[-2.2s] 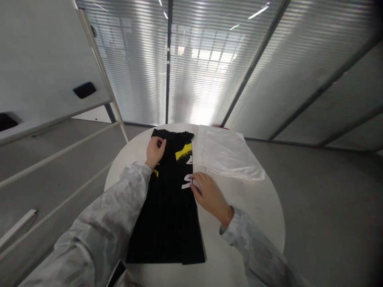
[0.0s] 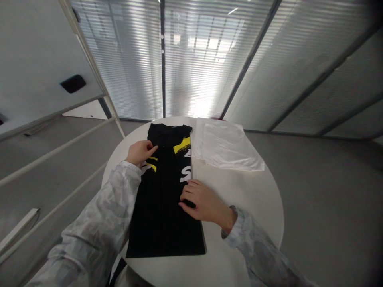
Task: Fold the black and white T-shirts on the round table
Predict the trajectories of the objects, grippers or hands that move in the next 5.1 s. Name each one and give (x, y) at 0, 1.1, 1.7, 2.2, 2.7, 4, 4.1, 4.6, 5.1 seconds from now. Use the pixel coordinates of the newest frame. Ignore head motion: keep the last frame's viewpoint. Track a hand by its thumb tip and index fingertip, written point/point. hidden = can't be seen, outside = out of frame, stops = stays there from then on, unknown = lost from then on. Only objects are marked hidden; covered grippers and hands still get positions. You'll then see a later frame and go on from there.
left hand: (159, 147)/(152, 151) (163, 152)/(159, 154) (164, 153)/(162, 143) (169, 136)/(163, 137) (169, 123)/(166, 126) (171, 168)/(167, 155) (172, 168)/(168, 154) (168, 164)/(165, 153) (170, 166)/(165, 154)
right hand: (180, 204)/(181, 205) (159, 226)/(158, 223) (178, 196)/(175, 175) (178, 195)/(176, 175) (179, 194)/(177, 176) (182, 186)/(182, 170) (182, 186)/(182, 170) (184, 181)/(182, 170) (183, 182)/(181, 168)

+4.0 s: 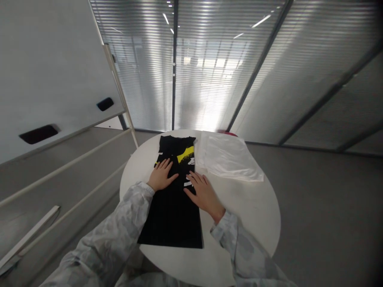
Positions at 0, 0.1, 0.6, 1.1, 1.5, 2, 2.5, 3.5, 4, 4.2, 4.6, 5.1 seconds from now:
black T-shirt with yellow and white print: (174, 186) (174, 186) (174, 184) (174, 184) (173, 182) (172, 182) (172, 178) (168, 191) (170, 169) stops
left hand: (177, 174)/(174, 163) (177, 174)/(175, 162) (175, 170)/(172, 161) (176, 171)/(172, 162) (169, 181)/(170, 178) (136, 243)/(149, 221) (151, 205)/(154, 207) unknown
right hand: (186, 189)/(186, 176) (186, 189)/(186, 176) (188, 185)/(186, 176) (187, 186)/(186, 174) (189, 191)/(184, 183) (203, 232)/(190, 220) (198, 218)/(189, 218) (190, 217)/(195, 225) (186, 150)/(187, 149) (187, 157)/(188, 152) (190, 151)/(190, 151) (190, 149)/(190, 149)

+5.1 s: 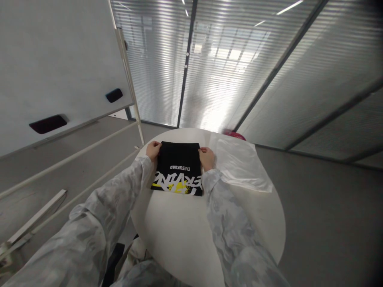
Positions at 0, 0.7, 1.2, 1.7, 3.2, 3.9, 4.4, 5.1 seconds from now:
black T-shirt with yellow and white print: (178, 168) (177, 169) (177, 169) (177, 168) (178, 168) (183, 198) (180, 195) (181, 192)
left hand: (163, 144)/(161, 145) (170, 165)/(167, 154) (163, 153)/(160, 149) (173, 172)/(174, 159) (157, 188)/(163, 187) (163, 148)/(163, 154) (179, 172)/(181, 161) (171, 177)/(169, 162)
right hand: (200, 150)/(199, 150) (185, 169)/(191, 158) (196, 162)/(191, 159) (182, 173)/(185, 161) (198, 192)/(193, 188) (215, 153)/(212, 154) (188, 171)/(186, 160) (197, 181)/(199, 168)

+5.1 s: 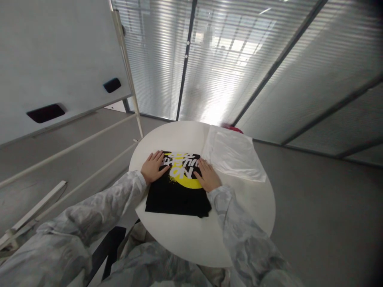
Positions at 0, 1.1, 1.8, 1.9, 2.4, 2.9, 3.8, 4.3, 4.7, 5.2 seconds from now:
black T-shirt with yellow and white print: (180, 183) (178, 185) (178, 187) (179, 184) (181, 185) (184, 186) (271, 99) (243, 149) (241, 157) (235, 157)
left hand: (170, 168)/(169, 154) (149, 207)/(151, 208) (167, 175)/(174, 161) (167, 170)/(173, 157) (170, 158)/(163, 155) (174, 157)/(171, 153) (242, 100)/(243, 99) (222, 156)/(226, 157) (219, 170)/(219, 169) (235, 151)/(234, 143)
right hand: (195, 172)/(198, 160) (194, 207)/(189, 189) (181, 189)/(181, 171) (181, 184)/(182, 167) (184, 185)/(185, 169) (195, 160)/(192, 152) (295, 109)/(291, 103) (263, 173)/(254, 164) (258, 183)/(252, 176) (238, 152)/(240, 145)

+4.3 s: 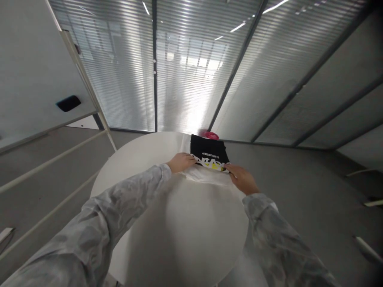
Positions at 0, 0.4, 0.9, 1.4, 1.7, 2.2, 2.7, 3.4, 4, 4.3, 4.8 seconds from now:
black T-shirt with yellow and white print: (209, 154) (209, 162) (207, 163) (207, 162) (207, 162) (207, 166) stops
left hand: (193, 164)/(197, 164) (190, 179)/(191, 178) (206, 156)/(205, 149) (197, 155)/(192, 147) (179, 173)/(179, 160) (167, 198)/(170, 181) stops
right hand: (231, 174)/(223, 166) (228, 185)/(222, 179) (208, 157)/(210, 150) (220, 158)/(223, 152) (204, 169)/(206, 158) (182, 200)/(182, 184) stops

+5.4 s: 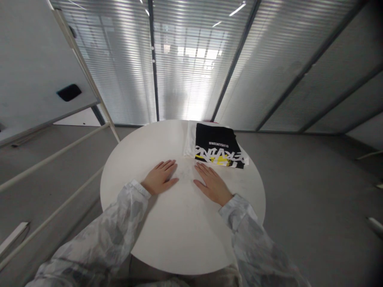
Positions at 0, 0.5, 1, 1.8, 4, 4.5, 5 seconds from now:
black T-shirt with yellow and white print: (219, 145) (219, 145) (218, 146) (184, 159) (183, 167) (182, 167) (185, 164)
left hand: (177, 180)/(179, 165) (178, 179)/(179, 166) (175, 172)/(176, 165) (172, 163)/(172, 155) unknown
right hand: (196, 181)/(194, 166) (204, 173)/(201, 161) (217, 157)/(214, 150) (182, 181)/(174, 168) (192, 165)/(192, 154) (192, 165)/(192, 154) (194, 163)/(197, 154)

